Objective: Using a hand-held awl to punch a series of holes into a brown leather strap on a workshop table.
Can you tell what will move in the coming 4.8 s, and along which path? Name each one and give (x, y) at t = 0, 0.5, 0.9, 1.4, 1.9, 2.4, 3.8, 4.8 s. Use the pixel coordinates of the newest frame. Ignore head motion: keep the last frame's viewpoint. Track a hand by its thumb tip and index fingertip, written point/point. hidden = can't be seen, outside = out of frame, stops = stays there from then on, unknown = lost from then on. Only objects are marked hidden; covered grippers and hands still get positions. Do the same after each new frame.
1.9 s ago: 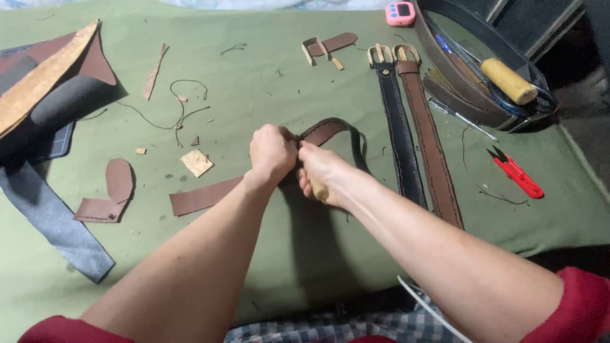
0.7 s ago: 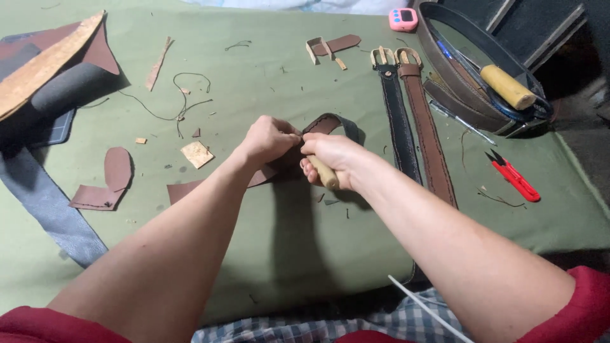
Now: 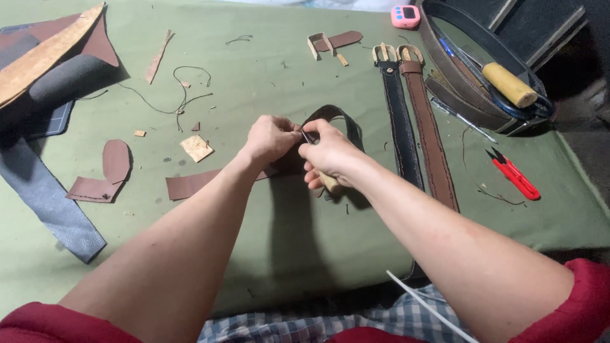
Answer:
awl with pale wooden handle: (327, 178) (324, 145) (345, 138) (333, 158) (331, 173) (346, 167) (466, 160) (466, 159)
left hand: (302, 136)/(299, 134) (302, 134)/(301, 132) (300, 134)/(300, 132) (295, 132)/(297, 130) (295, 132)/(296, 134) (297, 136)/(298, 139) (297, 134)/(295, 142) (250, 178)/(232, 168)
right hand: (306, 150)/(310, 130) (307, 126)/(305, 137) (321, 127)/(317, 121) (312, 140)/(303, 140) (306, 148)/(315, 133) (316, 146)/(320, 152) (452, 129)/(458, 122) (350, 137)/(368, 105)

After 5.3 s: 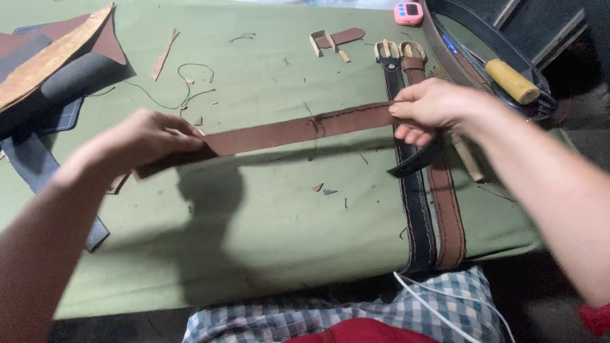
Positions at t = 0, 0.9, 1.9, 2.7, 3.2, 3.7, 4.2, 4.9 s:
brown leather strap with black stitching: (313, 128) (305, 134) (303, 136) (301, 136) (300, 138) (298, 139) stops
left hand: (202, 144)/(200, 145) (295, 136)/(293, 128) (289, 136)/(291, 133) (288, 132)/(289, 135) (286, 134)/(290, 136) (291, 132)/(292, 134) (289, 134)/(291, 137) (287, 130)/(292, 132)
right hand: (392, 110)/(394, 118) (308, 146)/(316, 140) (308, 117)/(310, 119) (304, 124)/(307, 124) (308, 134)/(306, 132) (308, 134)/(301, 134) (303, 132)/(301, 131) (303, 131)/(300, 135)

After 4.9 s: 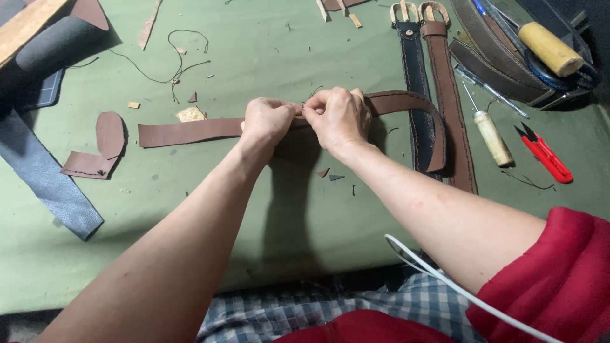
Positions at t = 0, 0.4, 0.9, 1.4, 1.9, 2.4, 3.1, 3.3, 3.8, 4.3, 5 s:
left hand: (292, 109)/(297, 111) (296, 114)/(299, 114) (301, 111)/(303, 112) (299, 112)/(300, 111) (300, 117)/(305, 115) (303, 115)/(304, 116) (300, 117)/(300, 117) (292, 118)/(295, 118) (299, 116)/(294, 106) (286, 112)/(290, 110) (248, 113)/(248, 96)
right hand: (310, 111)/(307, 114) (315, 112)/(308, 113) (314, 112)/(310, 112) (315, 112)/(312, 111) (314, 113)/(312, 113) (318, 114)/(312, 112) (317, 115)/(312, 113) (317, 114)/(311, 113) (321, 113)/(318, 107) (321, 106)/(320, 101) (323, 108)/(320, 103)

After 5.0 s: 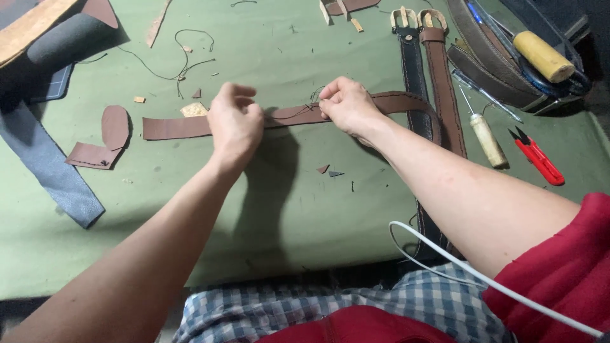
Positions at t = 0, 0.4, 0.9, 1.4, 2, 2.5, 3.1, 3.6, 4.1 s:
brown leather strap with black stitching: (303, 115) (309, 113) (314, 113) (317, 113) (312, 114) (309, 113) (303, 115) stops
left hand: (251, 108)/(252, 92) (291, 118)/(291, 108) (311, 91)/(309, 104) (309, 100)/(304, 96) (282, 90)/(282, 90) (288, 116)/(286, 114) (282, 113)/(278, 114) stops
right hand: (323, 106)/(321, 101) (328, 109)/(326, 91) (333, 112)/(333, 103) (330, 110)/(329, 100) (328, 113)/(326, 103) (327, 106)/(326, 101) (314, 104)/(326, 101) (311, 106)/(327, 99) (311, 96)/(326, 101)

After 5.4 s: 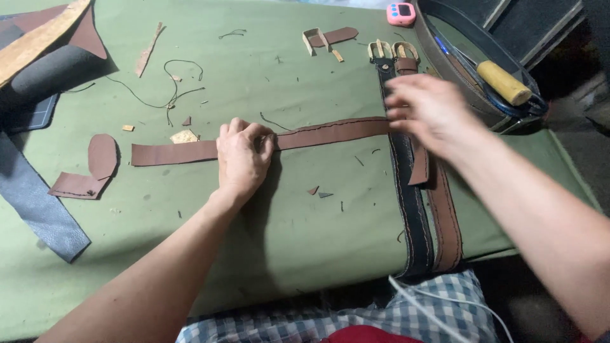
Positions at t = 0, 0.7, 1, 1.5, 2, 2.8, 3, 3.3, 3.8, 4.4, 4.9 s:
left hand: (271, 138)/(271, 138) (267, 137)/(274, 139) (267, 136)/(273, 138) (270, 137)/(273, 137) (270, 136)/(272, 136) (265, 133)/(265, 121) (246, 144)/(247, 127) (242, 148)/(241, 139) (247, 145)/(246, 115) (299, 156)/(296, 143) (297, 152)/(298, 142)
right hand: (397, 88)/(393, 81) (507, 145)/(499, 139) (495, 148)/(484, 143) (403, 114)/(395, 108) (310, 167)/(312, 143) (311, 162)/(314, 147) (322, 134)/(321, 125) (327, 142)/(328, 124) (327, 143)/(329, 125) (407, 98)/(399, 90) (481, 121)/(481, 119)

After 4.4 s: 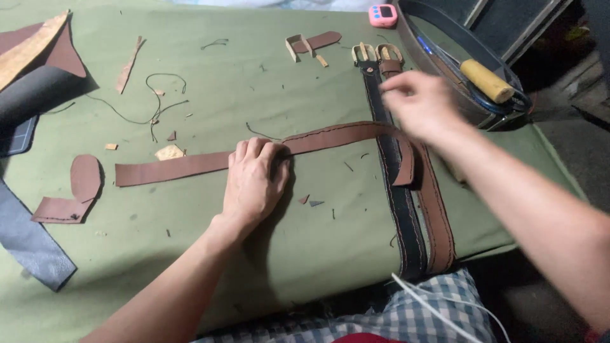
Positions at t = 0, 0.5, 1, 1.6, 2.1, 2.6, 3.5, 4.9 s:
brown leather strap with black stitching: (289, 146) (287, 147) (288, 146) (287, 146) (289, 148) (283, 148) (272, 150) (279, 145)
awl with pale wooden handle: (457, 173) (457, 173) (449, 150) (436, 139) stops
red thread snips: (497, 171) (497, 171) (495, 171) (494, 171) (487, 160) (467, 154) stops
left hand: (287, 167)/(283, 153) (285, 162)/(285, 152) (284, 163)/(285, 153) (283, 164)/(284, 153) (283, 166)/(284, 154) (265, 147)/(266, 130) (182, 161)/(177, 156) (257, 134)/(261, 131)
right hand: (391, 103)/(383, 95) (466, 121)/(466, 119) (441, 153)/(452, 146) (483, 153)/(495, 154) (482, 167)/(495, 161) (390, 122)/(386, 113) (344, 130)/(344, 128) (290, 151)/(290, 136)

